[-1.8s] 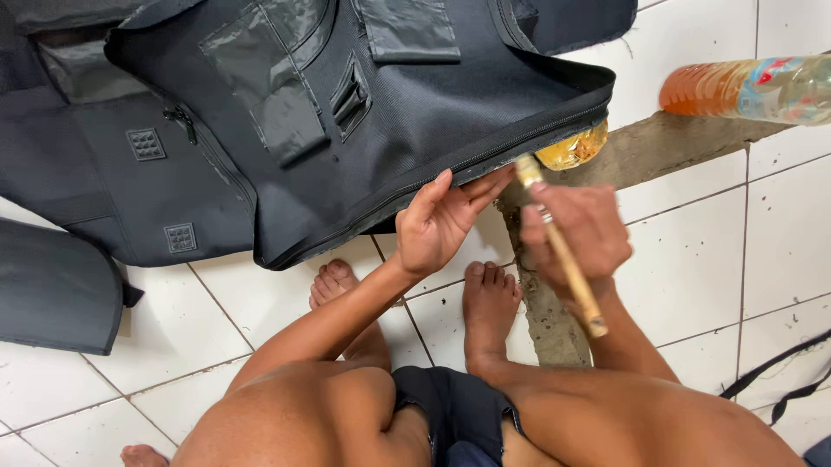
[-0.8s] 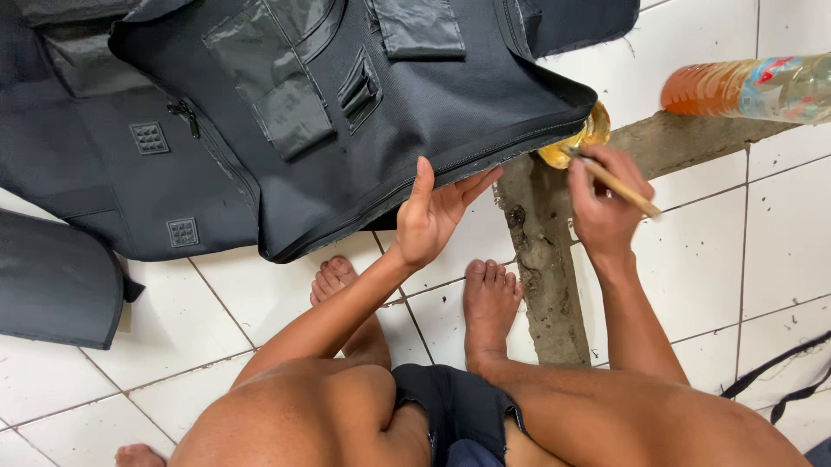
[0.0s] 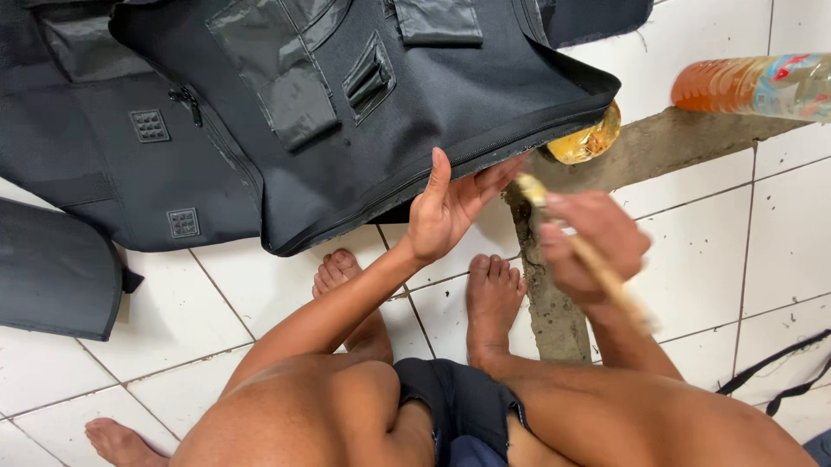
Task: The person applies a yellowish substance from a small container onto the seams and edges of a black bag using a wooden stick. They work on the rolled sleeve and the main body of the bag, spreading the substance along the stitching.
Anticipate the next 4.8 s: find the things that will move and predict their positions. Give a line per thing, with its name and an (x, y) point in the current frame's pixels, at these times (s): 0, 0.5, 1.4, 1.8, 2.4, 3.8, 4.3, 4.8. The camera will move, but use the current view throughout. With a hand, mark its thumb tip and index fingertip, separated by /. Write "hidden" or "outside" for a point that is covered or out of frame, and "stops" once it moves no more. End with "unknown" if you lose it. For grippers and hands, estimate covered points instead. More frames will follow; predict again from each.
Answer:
wooden-handled glue brush: (586, 252) (530, 247) (545, 244) (542, 243) (578, 235) (630, 56) (594, 35) (639, 180)
black zippered bag panel with pockets: (369, 84) (369, 84) (370, 84) (369, 84) (372, 84) (357, 53) (335, 81) (335, 81)
left hand: (435, 153)/(521, 155) (438, 155)/(519, 161) (440, 153)/(518, 158) (438, 154)/(515, 154) (439, 155)/(521, 153) (176, 183)/(228, 140) (210, 213)/(167, 200) (368, 184)/(407, 182)
right hand: (547, 224)/(551, 205) (499, 214)/(498, 198) (511, 212)/(513, 198) (509, 212)/(511, 198) (552, 198)/(555, 174) (617, 85)/(610, 78) (581, 92)/(582, 49) (635, 168)/(645, 158)

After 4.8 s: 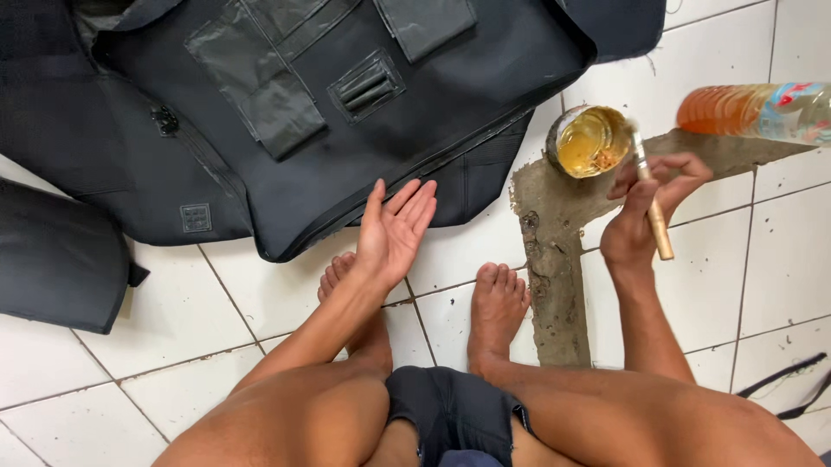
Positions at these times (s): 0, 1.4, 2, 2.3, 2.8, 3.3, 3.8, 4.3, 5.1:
wooden-handled glue brush: (651, 192) (641, 189) (636, 196) (650, 194) (634, 204) (527, 214) (479, 211) (499, 205) (587, 207)
left hand: (383, 187)/(419, 187) (374, 179)/(403, 181) (396, 175)/(397, 181) (405, 155)/(407, 161) (422, 155)/(445, 150) (421, 156)/(465, 154) (419, 157)/(468, 158) (416, 160)/(464, 160) (415, 160)/(462, 163)
right hand: (648, 180)/(656, 171) (619, 172)/(617, 172) (614, 176)/(611, 173) (630, 180)/(620, 181) (633, 197)/(616, 201) (498, 201)/(500, 189) (454, 196)/(452, 182) (474, 189)/(475, 175) (560, 185)/(564, 178)

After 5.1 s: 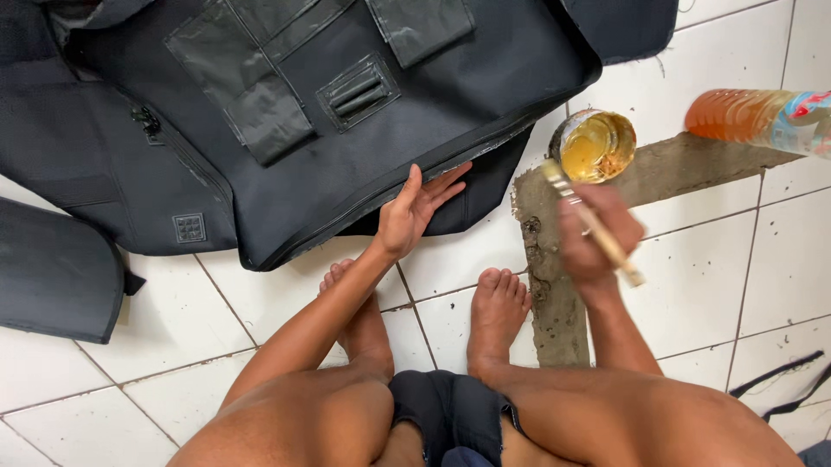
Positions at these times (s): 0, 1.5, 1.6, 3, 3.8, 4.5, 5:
wooden-handled glue brush: (592, 223) (486, 229) (473, 236) (626, 189) (587, 234) (488, 248) (510, 237)
black zippered bag panel with pockets: (357, 93) (358, 94) (358, 94) (357, 92) (379, 109) stops
left hand: (414, 172)/(464, 173) (415, 174)/(463, 172) (415, 175)/(463, 175) (364, 193)/(419, 191) (403, 210)/(452, 200) stops
right hand: (565, 199)/(569, 192) (462, 217)/(462, 205) (447, 224)/(445, 212) (600, 174)/(600, 168) (552, 222)/(548, 211) (461, 234)/(459, 221) (483, 223)/(481, 209)

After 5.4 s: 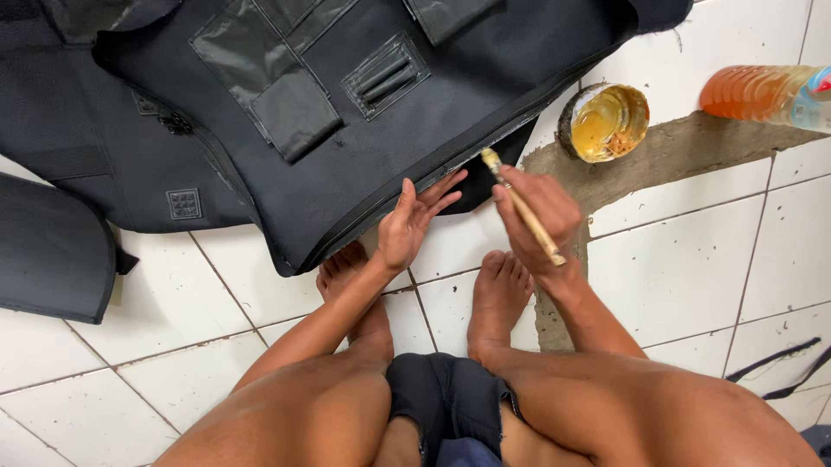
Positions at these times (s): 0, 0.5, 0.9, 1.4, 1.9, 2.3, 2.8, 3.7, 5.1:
wooden-handled glue brush: (523, 208) (489, 228) (504, 223) (506, 222) (553, 189) (579, 173) (611, 190) (661, 187) (488, 247)
black zippered bag panel with pockets: (386, 78) (386, 78) (386, 78) (387, 77) (385, 79) (384, 79) (383, 79) (405, 79) (403, 80)
left hand: (407, 187)/(460, 178) (408, 187)/(459, 178) (408, 187)/(460, 179) (406, 186)/(459, 178) (407, 186)/(459, 176) (406, 186)/(458, 176) (399, 199)/(443, 189) (409, 219)/(451, 214) (409, 221)/(447, 204)
right hand: (497, 194)/(497, 182) (461, 218)/(460, 207) (473, 211)/(472, 199) (479, 208)/(476, 196) (530, 173)/(528, 159) (553, 153)/(553, 141) (575, 169)/(576, 157) (634, 190)/(617, 198) (457, 237)/(455, 225)

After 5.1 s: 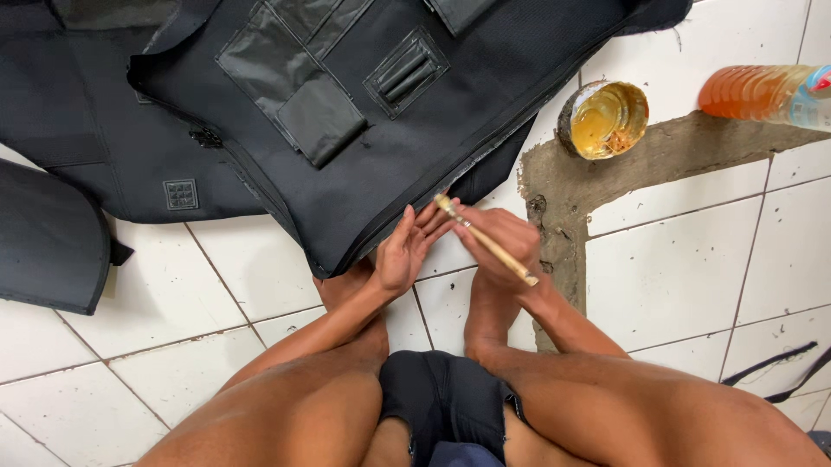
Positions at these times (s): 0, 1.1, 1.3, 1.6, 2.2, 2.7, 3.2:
wooden-handled glue brush: (487, 240) (499, 227) (515, 216) (542, 202) (641, 162) (650, 163) (681, 195)
left hand: (408, 215)/(446, 199) (414, 202)/(457, 189) (414, 204)/(458, 191) (416, 205)/(456, 190) (403, 150)/(427, 115) (430, 167)/(459, 155) (426, 187)/(424, 192)
right hand: (456, 230)/(453, 218) (467, 212)/(466, 203) (485, 203)/(483, 193) (518, 186)/(521, 171) (609, 159)/(647, 132) (645, 169)/(645, 155) (698, 194)/(677, 188)

